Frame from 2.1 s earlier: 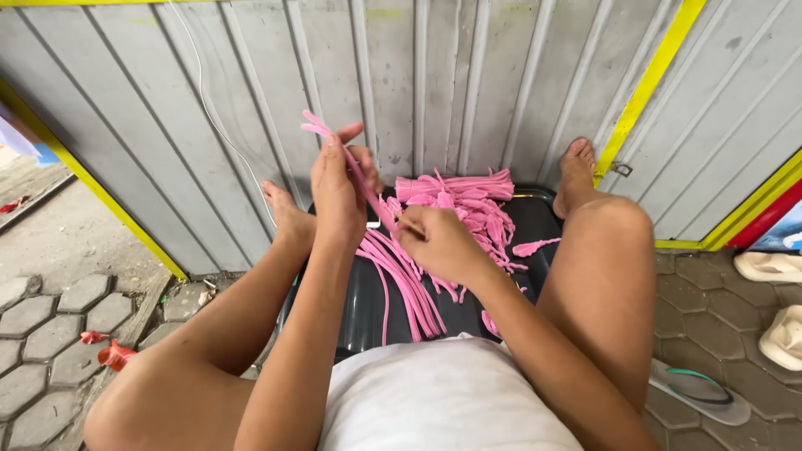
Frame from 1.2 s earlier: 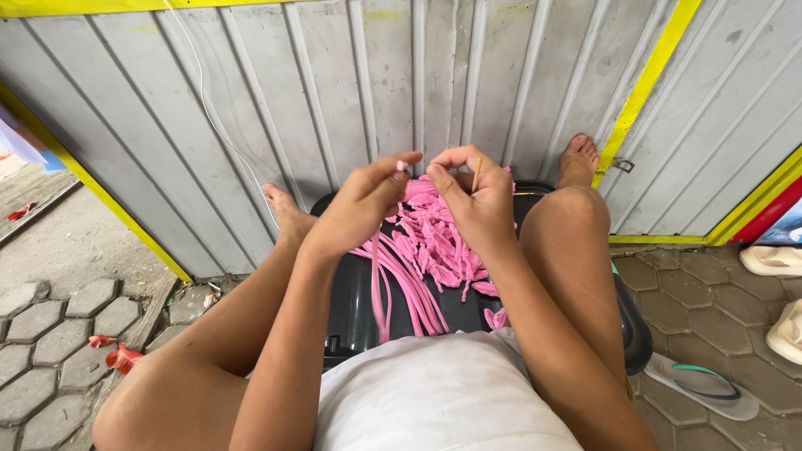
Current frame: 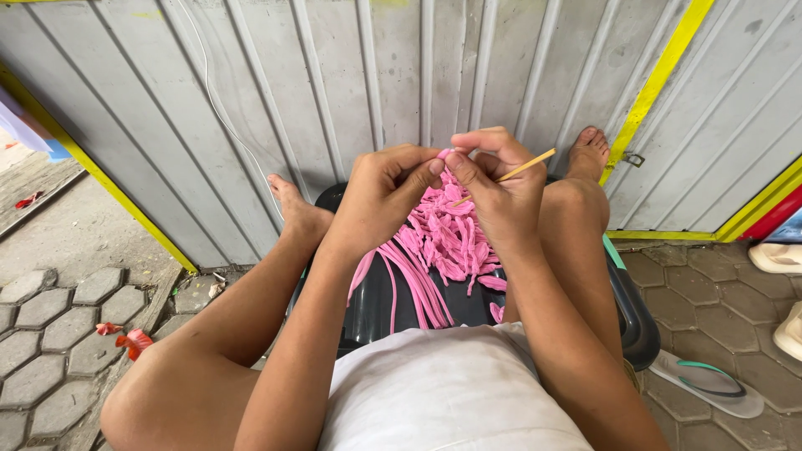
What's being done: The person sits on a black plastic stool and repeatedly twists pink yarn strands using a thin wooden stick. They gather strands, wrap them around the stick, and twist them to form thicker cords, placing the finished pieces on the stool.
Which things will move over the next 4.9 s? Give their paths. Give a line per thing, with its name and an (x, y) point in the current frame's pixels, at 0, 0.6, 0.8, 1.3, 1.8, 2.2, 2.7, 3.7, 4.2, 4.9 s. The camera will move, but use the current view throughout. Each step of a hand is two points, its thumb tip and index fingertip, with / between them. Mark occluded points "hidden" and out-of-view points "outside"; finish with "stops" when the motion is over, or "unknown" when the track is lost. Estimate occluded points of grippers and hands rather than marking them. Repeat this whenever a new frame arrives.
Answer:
thin wooden stick: (504, 178) (504, 184) (501, 184) (506, 177) (450, 179) hidden hidden (453, 192) (432, 200) (405, 210)
bunch of pink pipe cleaners: (373, 248) (373, 256) (373, 256) (376, 253) (430, 241) (416, 203) (438, 237) (452, 245) (392, 198) (268, 194)
left hand: (440, 160)/(453, 156) (439, 159)/(455, 161) (438, 158)/(454, 159) (433, 152)/(445, 161) (413, 137)/(429, 137) (361, 128)/(374, 126) (424, 139)/(432, 132) (437, 149)/(449, 136) (317, 126)/(335, 124) (262, 199)/(294, 198)
right hand: (445, 152)/(453, 142) (447, 153)/(449, 144) (445, 153)/(445, 145) (481, 144)/(462, 135) (420, 164)/(402, 180) (401, 181)/(394, 199) (427, 160)/(421, 154) (434, 159)/(432, 177) (389, 189)/(377, 205) (379, 219)/(371, 222)

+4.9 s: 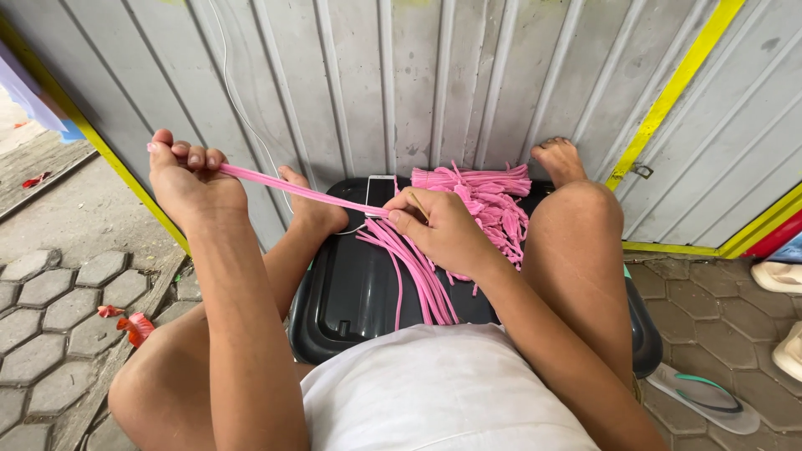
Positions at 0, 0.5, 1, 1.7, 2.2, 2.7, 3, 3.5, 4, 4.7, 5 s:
thin wooden stick: (420, 208) (432, 204) (419, 227) (455, 207) (503, 180) (511, 185) (529, 177) (519, 184) (512, 190) (469, 167) (453, 159)
bunch of pink pipe cleaners: (282, 185) (279, 187) (325, 227) (434, 176) (431, 161) (445, 165) (463, 164) (448, 187) (441, 205) (413, 168) (426, 160)
left hand: (274, 190)/(304, 191) (269, 178)/(306, 188) (271, 109)/(288, 105) (434, 148)/(448, 160) (425, 138)/(433, 130) (443, 147)/(453, 138) (458, 149)/(469, 162) (449, 176)/(448, 206) (451, 191)/(445, 218) (407, 132)/(431, 144) (387, 113)/(415, 126)
right hand: (394, 215)/(386, 218) (403, 216)/(397, 208) (416, 195)/(416, 199) (442, 169)/(435, 173) (434, 168)/(439, 155) (453, 169)/(455, 166) (476, 155)/(477, 152) (450, 175)/(456, 169) (455, 173)/(454, 174) (466, 155)/(469, 162) (463, 165)/(445, 181)

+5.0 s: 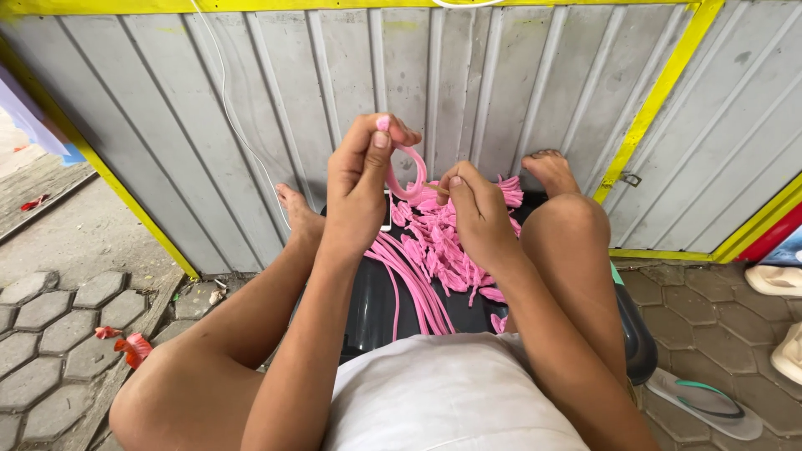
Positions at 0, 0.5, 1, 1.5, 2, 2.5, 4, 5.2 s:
thin wooden stick: (445, 172) (424, 161) (446, 148) (433, 170) (442, 182) (454, 178) (423, 203) hidden
bunch of pink pipe cleaners: (419, 173) (448, 169) (469, 187) (348, 171) (361, 174) (364, 161) (363, 181) (404, 184)
left hand: (380, 130)/(406, 142) (487, 199)/(515, 197) (537, 252)/(533, 261) (267, 121)/(282, 121) (283, 122)/(298, 122) (299, 123)/(316, 118) (325, 127)/(342, 128) (406, 141)/(424, 150)
right hand: (454, 177)/(438, 193) (442, 187)/(431, 167) (453, 180)/(445, 173) (426, 183)/(416, 187) (421, 200)/(411, 198) (424, 196)/(423, 199) (391, 218)/(394, 208) (426, 192)/(426, 189)

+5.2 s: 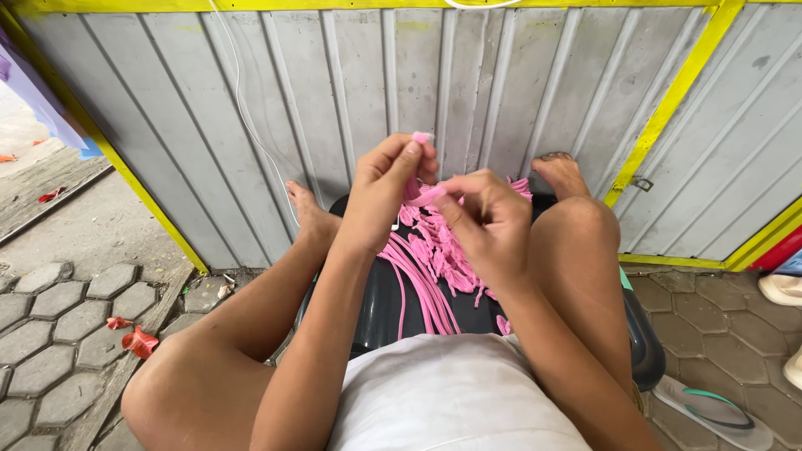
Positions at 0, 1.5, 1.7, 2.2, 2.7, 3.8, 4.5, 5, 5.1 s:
thin wooden stick: hidden (513, 187) (515, 186) (509, 188) (503, 190) (516, 188) (521, 191) (497, 189) (493, 190)
bunch of pink pipe cleaners: (416, 185) (459, 202) (459, 202) (464, 205) (452, 211) (476, 195) (479, 208) (427, 177) (433, 178)
left hand: (419, 143)/(436, 152) (453, 186)/(472, 189) (465, 197)/(473, 200) (471, 191)/(492, 207) (459, 193)/(479, 207) (475, 189)/(475, 168) (472, 188)/(478, 192) (415, 145)/(430, 148) (417, 145)/(434, 147)
right hand: (437, 194)/(438, 190) (464, 179)/(476, 177) (468, 178)/(477, 178) (472, 180)/(479, 177) (472, 189)/(471, 179) (477, 173)/(477, 170) (474, 181)/(480, 180) (474, 171)/(455, 173) (463, 178)/(450, 177)

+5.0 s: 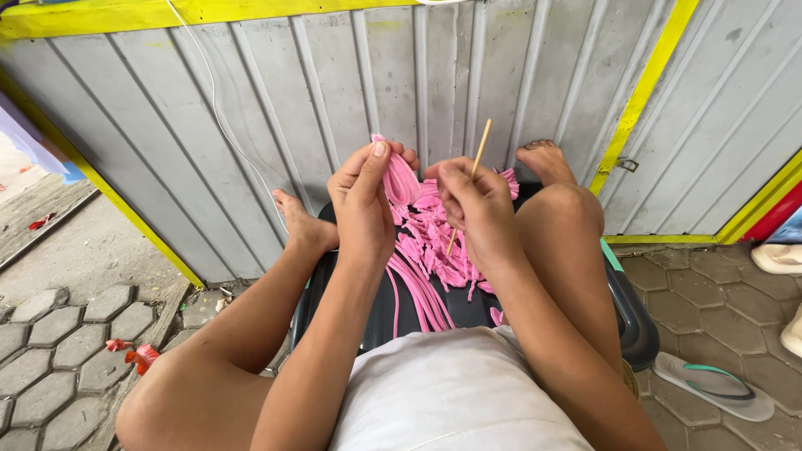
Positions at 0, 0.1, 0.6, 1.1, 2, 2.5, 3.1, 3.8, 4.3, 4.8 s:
thin wooden stick: (470, 183) (466, 184) (447, 201) (449, 194) (477, 193) (465, 194) (414, 206) (474, 176) (490, 184) (487, 173)
bunch of pink pipe cleaners: (399, 177) (405, 177) (411, 174) (407, 166) (421, 155) (413, 158) (392, 177) (419, 162) (451, 194) (435, 175)
left hand: (384, 146)/(399, 147) (386, 145)/(403, 146) (398, 143)/(414, 141) (387, 139)/(400, 138) (435, 166)/(435, 155) (432, 165)/(433, 160) (376, 143)/(392, 161) (418, 171)/(409, 115) (436, 207)/(436, 205) (437, 190)/(437, 162)
right hand: (445, 166)/(428, 170) (435, 175)/(423, 175) (418, 214)/(399, 195) (423, 179)/(410, 181) (430, 187)/(423, 188) (425, 194)/(421, 206) (394, 197)/(396, 205) (438, 178)/(427, 190) (457, 184)/(455, 200) (453, 166)/(449, 169)

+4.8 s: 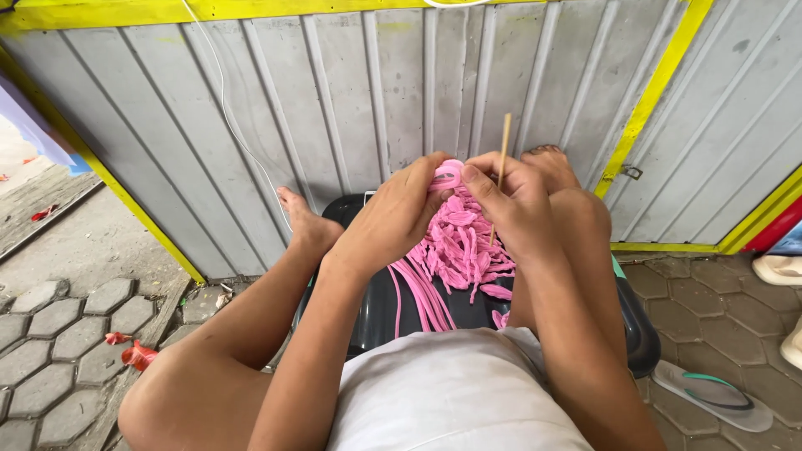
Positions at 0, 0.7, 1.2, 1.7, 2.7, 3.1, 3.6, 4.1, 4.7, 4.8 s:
thin wooden stick: (500, 175) (505, 184) (505, 184) (519, 182) (469, 237) (427, 258) (405, 269) (440, 190) (474, 183) (480, 181)
bunch of pink pipe cleaners: (449, 175) (457, 181) (461, 187) (467, 185) (437, 237) (394, 235) (348, 217) (380, 179) (412, 168) (420, 164)
single pink pipe cleaner: hidden hidden hidden hidden hidden hidden (481, 285) (421, 167) (435, 156) (459, 146)
left hand: (450, 191)/(451, 162) (451, 197)/(448, 165) (458, 196)/(461, 184) (470, 194)/(456, 198) (441, 242)/(424, 272) (397, 232)/(381, 260) (357, 197)/(366, 215) (394, 159)/(402, 162) (422, 154)/(426, 149) (421, 160)/(425, 155)
right hand: (466, 168)/(461, 170) (455, 186)/(462, 185) (453, 190)/(462, 187) (465, 184)/(474, 178) (433, 218)/(451, 244) (393, 212)/(411, 240) (418, 275)/(422, 274) (434, 204)/(421, 200) (439, 188)/(440, 187) (456, 180)/(455, 177)

